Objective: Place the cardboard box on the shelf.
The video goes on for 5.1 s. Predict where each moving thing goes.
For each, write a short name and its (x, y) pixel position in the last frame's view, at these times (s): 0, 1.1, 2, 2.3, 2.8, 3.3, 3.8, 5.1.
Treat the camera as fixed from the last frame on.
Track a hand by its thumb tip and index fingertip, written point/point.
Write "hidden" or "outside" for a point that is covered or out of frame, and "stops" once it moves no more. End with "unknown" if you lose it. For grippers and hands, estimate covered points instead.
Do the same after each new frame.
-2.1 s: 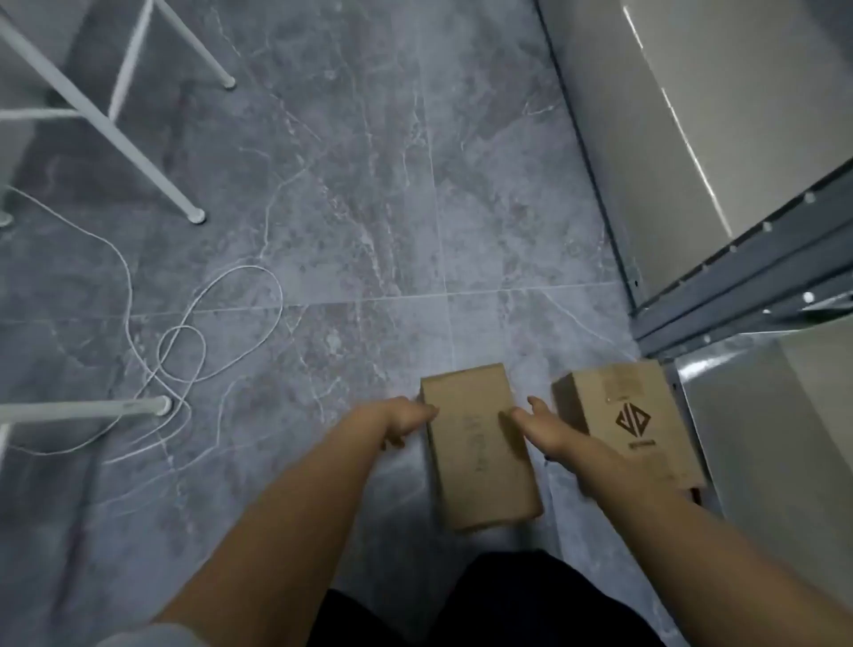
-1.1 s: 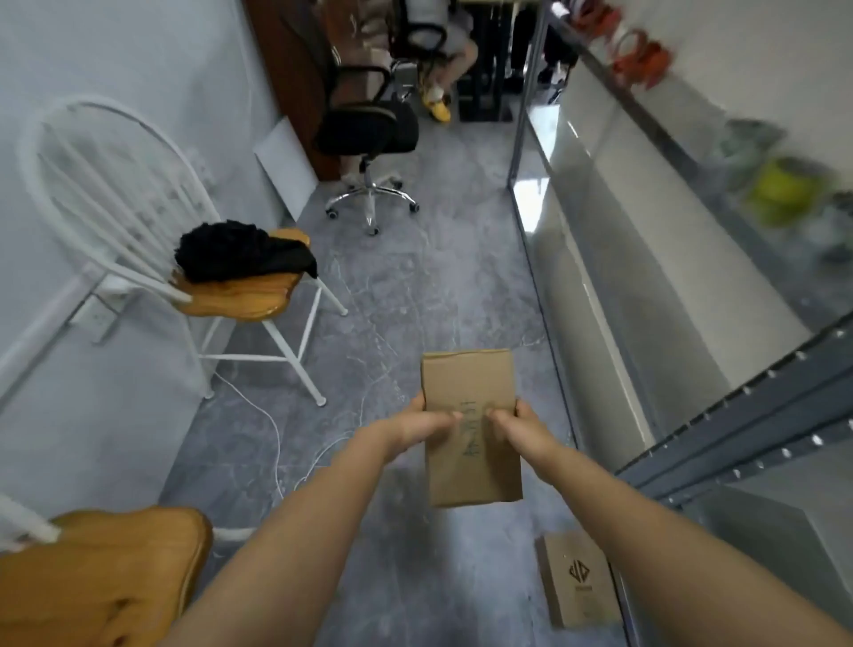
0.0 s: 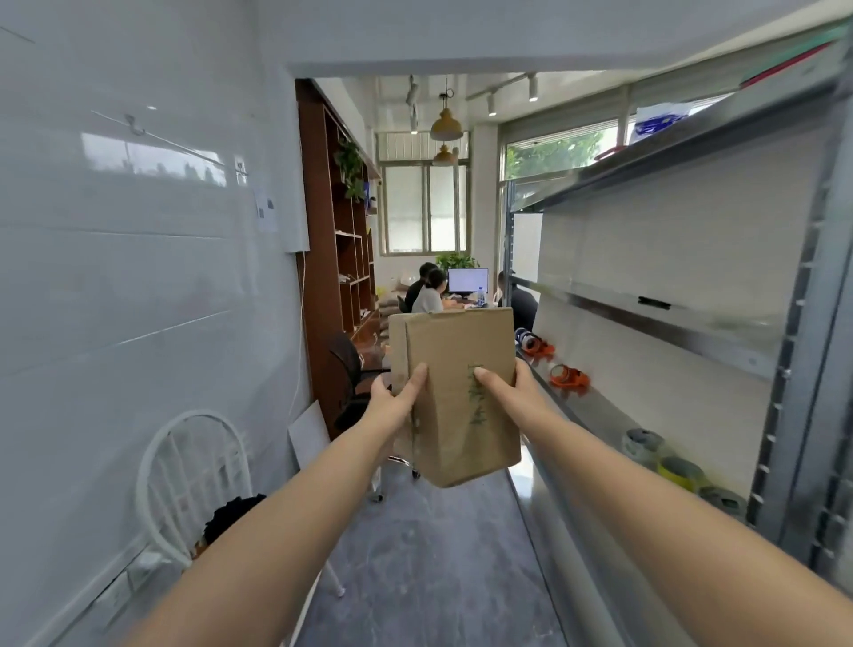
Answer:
narrow cardboard box with barcode label and pink note: (456, 394) (491, 360) (505, 385) (497, 382) (737, 448) hidden hidden hidden
left hand: (425, 360)/(390, 376) (427, 345)/(441, 358) (467, 341)/(500, 357) (465, 340)/(492, 357) (671, 392)/(714, 433) unknown
right hand: (474, 369)/(491, 355) (551, 330)/(513, 335) (553, 363)/(541, 375) (551, 360)/(525, 375) outside/(796, 442) unknown

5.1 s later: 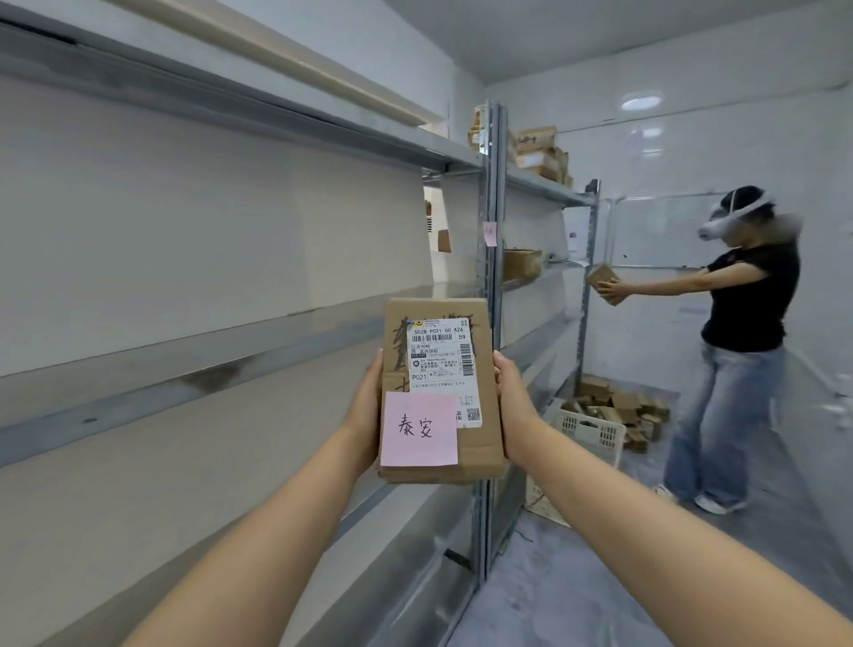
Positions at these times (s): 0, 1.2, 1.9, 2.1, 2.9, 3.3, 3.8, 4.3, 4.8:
narrow cardboard box with barcode label and pink note: (440, 390) (632, 383) (564, 364) (546, 357) (487, 353) (466, 357) (449, 352) (454, 358) (454, 364)
left hand: (384, 353)/(432, 366) (600, 357)/(627, 366) (540, 348)/(561, 355) (520, 343)/(537, 349) (463, 347)/(467, 355) (441, 354)/(446, 361) (429, 355)/(409, 372) (426, 348)/(404, 366) (425, 372)/(432, 372)
right hand: (485, 353)/(457, 375) (663, 366)/(634, 376) (583, 352)/(567, 361) (559, 345)/(545, 355) (487, 342)/(475, 357) (472, 347)/(460, 361) (469, 363)/(451, 380) (462, 361)/(452, 374) (457, 356)/(449, 370)

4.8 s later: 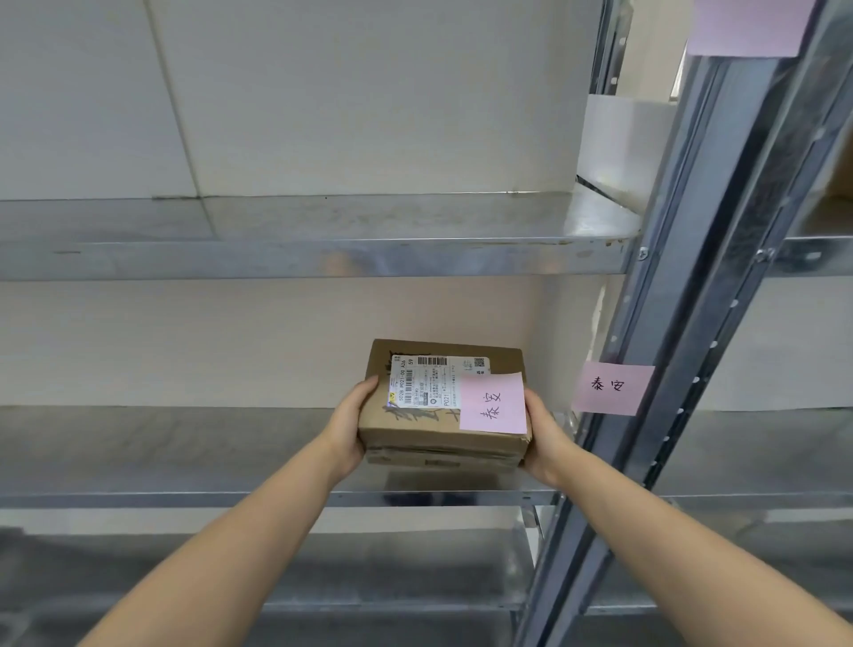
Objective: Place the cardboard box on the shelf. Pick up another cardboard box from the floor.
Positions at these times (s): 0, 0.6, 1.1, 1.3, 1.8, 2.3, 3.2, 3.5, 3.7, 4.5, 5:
narrow cardboard box with barcode label and pink note: (444, 402) (468, 427) (469, 429) (467, 428) (469, 426) (467, 424) (467, 423) (467, 423) hidden hidden hidden
left hand: (379, 380)/(400, 388) (408, 404)/(427, 413) (407, 404)/(426, 415) (406, 405)/(426, 416) (407, 405)/(430, 415) (401, 391)/(405, 407) (201, 489)/(171, 475) outside outside outside outside
right hand: (514, 383)/(485, 400) (552, 418)/(514, 426) (550, 417)/(516, 426) (548, 417)/(516, 426) (545, 418)/(518, 426) (544, 417)/(517, 422) (305, 438)/(303, 406) (120, 525)/(124, 473) outside outside outside

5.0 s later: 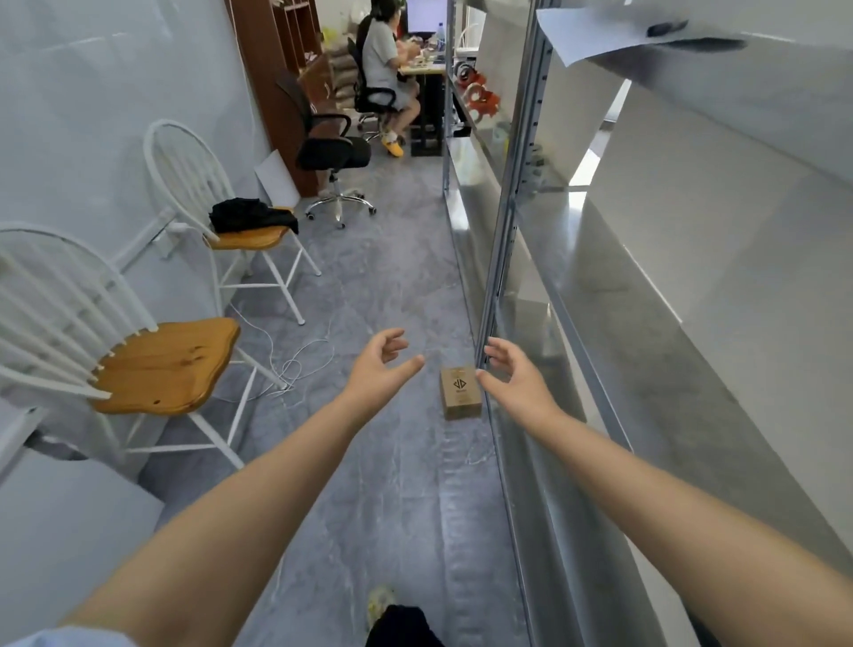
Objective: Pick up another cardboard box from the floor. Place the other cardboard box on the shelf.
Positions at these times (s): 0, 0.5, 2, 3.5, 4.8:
cardboard box with diamond logo and 7786 label: (460, 392) (460, 392) (460, 392) (413, 212) (395, 58)
left hand: (422, 359)/(404, 335) (407, 271)/(398, 259) (432, 359)/(427, 360) (401, 200)/(406, 208) (373, 56)/(382, 74)
right hand: (474, 373)/(487, 342) (443, 276)/(459, 262) (457, 363)/(465, 360) (425, 210)/(430, 213) (391, 67)/(424, 52)

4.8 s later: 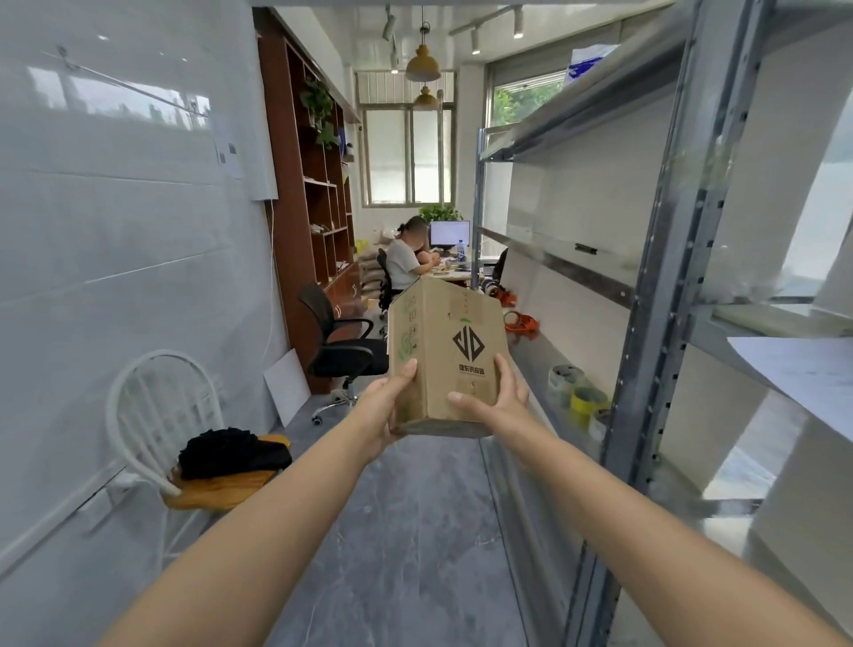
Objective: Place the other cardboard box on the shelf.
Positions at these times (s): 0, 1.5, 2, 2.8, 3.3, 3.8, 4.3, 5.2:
cardboard box with diamond logo and 7786 label: (448, 356) (451, 377) (482, 388) (603, 451) outside hidden hidden hidden
left hand: (416, 363)/(426, 376) (427, 374)/(423, 375) (427, 355)/(458, 367) (544, 392)/(584, 424) (761, 613)/outside unknown
right hand: (448, 395)/(495, 351) (510, 395)/(504, 350) (535, 404)/(524, 374) (693, 473)/(671, 455) outside unknown

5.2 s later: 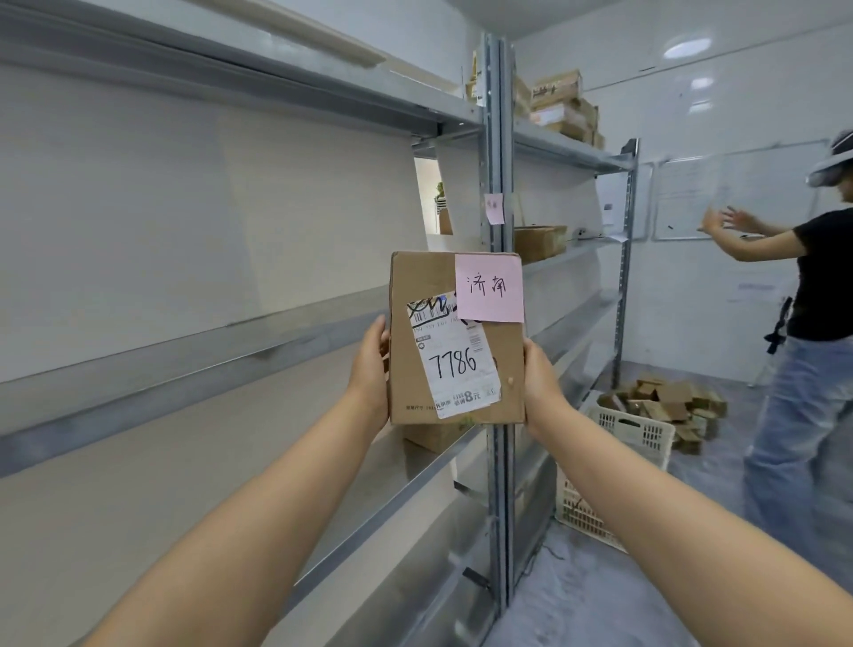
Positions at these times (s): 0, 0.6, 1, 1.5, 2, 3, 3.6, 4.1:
cardboard box with diamond logo and 7786 label: (457, 337) (516, 281) (485, 244) (451, 229) (433, 215) (439, 243) (444, 263) (441, 266)
left hand: (390, 318)/(419, 331) (493, 269)/(495, 277) (465, 232)/(465, 240) (434, 221)/(426, 228) (424, 208)/(407, 215) (409, 230)/(422, 231) (419, 247)/(433, 254) (412, 246)/(428, 250)
right hand: (520, 341)/(494, 352) (557, 283)/(530, 293) (517, 249)/(503, 256) (481, 222)/(460, 232) (468, 240)/(452, 238) (464, 219)/(448, 236) (464, 237)/(450, 250) (465, 241)/(451, 255)

